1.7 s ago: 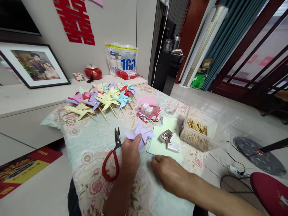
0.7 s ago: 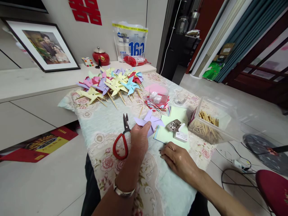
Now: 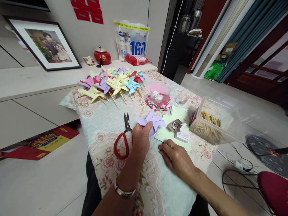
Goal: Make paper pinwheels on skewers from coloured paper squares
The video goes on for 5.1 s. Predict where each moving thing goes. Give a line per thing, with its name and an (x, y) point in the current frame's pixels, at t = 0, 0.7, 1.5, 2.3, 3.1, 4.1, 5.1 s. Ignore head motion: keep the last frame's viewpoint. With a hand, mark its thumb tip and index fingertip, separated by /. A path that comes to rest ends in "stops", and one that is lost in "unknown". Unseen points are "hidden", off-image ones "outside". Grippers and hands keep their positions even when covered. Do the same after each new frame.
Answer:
purple paper pinwheel: (151, 122) (151, 122) (151, 122) (153, 123) (155, 124) (156, 124) (157, 124)
silver thumbtack: (159, 151) (158, 151) (157, 151) (166, 139) (158, 126) hidden hidden
left hand: (154, 121)/(151, 117) (154, 121)/(152, 117) (153, 121)/(151, 119) (155, 122)/(155, 121) (158, 124)/(158, 121) (161, 126)/(158, 122) (160, 126)/(158, 123)
right hand: (163, 150)/(158, 150) (162, 148)/(159, 150) (156, 148)/(159, 152) (167, 137)/(166, 139) (159, 125)/(159, 127) (161, 125)/(161, 129) (161, 125)/(162, 123)

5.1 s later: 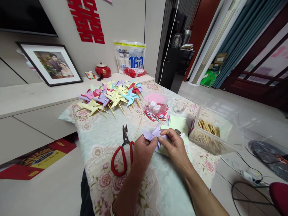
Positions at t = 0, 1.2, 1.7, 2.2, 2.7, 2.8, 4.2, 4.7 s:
purple paper pinwheel: (156, 136) (156, 136) (158, 137) (156, 139) (164, 120) (164, 123) (161, 180) (159, 202)
wooden skewer: (138, 128) (138, 128) (138, 128) (138, 128) (138, 128) (138, 128) (136, 153) (149, 160)
left hand: (159, 138)/(157, 134) (159, 138)/(157, 136) (161, 139)/(158, 135) (159, 138)/(157, 134) (148, 133)/(146, 132) (143, 132)/(142, 131) (140, 155)/(140, 144) (149, 165)/(149, 154)
right hand: (159, 137)/(160, 135) (159, 137)/(161, 127) (160, 136)/(163, 126) (161, 135)/(161, 137) (165, 121)/(166, 122) (166, 121)/(165, 122) (166, 175)/(162, 171) (172, 190)/(165, 201)

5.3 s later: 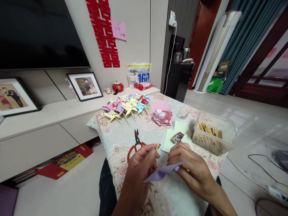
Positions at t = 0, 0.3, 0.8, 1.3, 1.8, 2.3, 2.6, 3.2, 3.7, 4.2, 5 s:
purple paper pinwheel: (164, 172) (167, 170) (176, 170) (176, 170) (175, 169) (174, 168) (174, 167) stops
wooden skewer: (157, 148) (161, 150) (168, 157) stops
left hand: (157, 149)/(159, 146) (163, 154)/(162, 149) (168, 159)/(171, 155) (171, 162)/(175, 157) (168, 162)/(175, 158) (165, 164)/(174, 155) (165, 163)/(173, 155) (165, 162)/(173, 154) (163, 164)/(171, 155) (161, 164)/(170, 155) (162, 167)/(169, 160)
right hand: (175, 164)/(170, 170) (175, 163)/(170, 168) (179, 160)/(173, 162) (179, 159)/(174, 162) (179, 159)/(173, 162) (181, 159)/(173, 162) (181, 158)/(173, 161) (178, 157)/(172, 160) stops

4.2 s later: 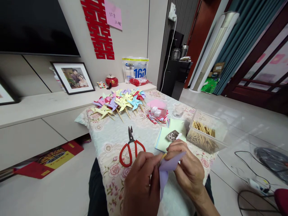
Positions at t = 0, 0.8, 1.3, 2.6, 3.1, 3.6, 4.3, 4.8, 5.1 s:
purple paper pinwheel: (168, 166) (169, 167) (170, 170) (150, 151) (149, 129) (150, 133) (151, 134) (147, 130) (140, 128)
wooden skewer: (163, 157) (164, 160) (165, 162) hidden (146, 146) (147, 147) (146, 144) (145, 143) (143, 146)
left hand: (156, 165)/(166, 156) (156, 169)/(164, 161) (158, 172)/(166, 164) (153, 153)/(149, 156) (153, 129)/(149, 130) (154, 132)/(152, 133) (153, 134)/(152, 134) (149, 130)/(147, 130) (143, 128)/(141, 127)
right hand: (172, 157)/(167, 161) (172, 158)/(166, 160) (174, 160)/(169, 163) (154, 152)/(151, 144) (157, 123)/(154, 118) (156, 128)/(150, 127) (153, 128)/(149, 130) (157, 124)/(154, 120) (148, 131)/(146, 127)

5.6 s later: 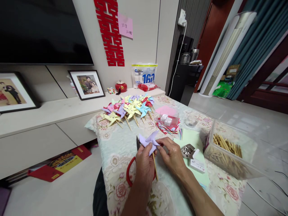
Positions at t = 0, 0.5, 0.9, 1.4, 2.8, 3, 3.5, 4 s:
purple paper pinwheel: (150, 142) (145, 139) (152, 134) (150, 135) (144, 142) (145, 140) (155, 128) (147, 128)
wooden skewer: (155, 164) (154, 157) (155, 156) (155, 162) (155, 148) (155, 147) (160, 141) (156, 143)
silver thumbtack: hidden hidden (152, 134) (150, 135) (144, 142) (145, 140) (155, 127) (147, 128)
left hand: (154, 143)/(152, 141) (149, 139)/(146, 137) (152, 140)/(143, 136) (152, 142)/(149, 142) (142, 146)/(141, 147) (142, 146)/(140, 143) (159, 138)/(160, 140) (157, 137)/(157, 138)
right hand: (158, 146)/(155, 143) (153, 155)/(156, 159) (154, 155)/(156, 157) (153, 158)/(154, 159) (158, 148)/(157, 153) (159, 148)/(158, 152) (160, 142)/(160, 147) (157, 145)/(157, 150)

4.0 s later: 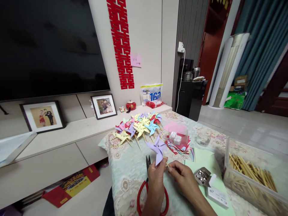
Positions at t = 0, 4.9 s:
left hand: (167, 158)/(167, 159) (176, 177)/(179, 171)

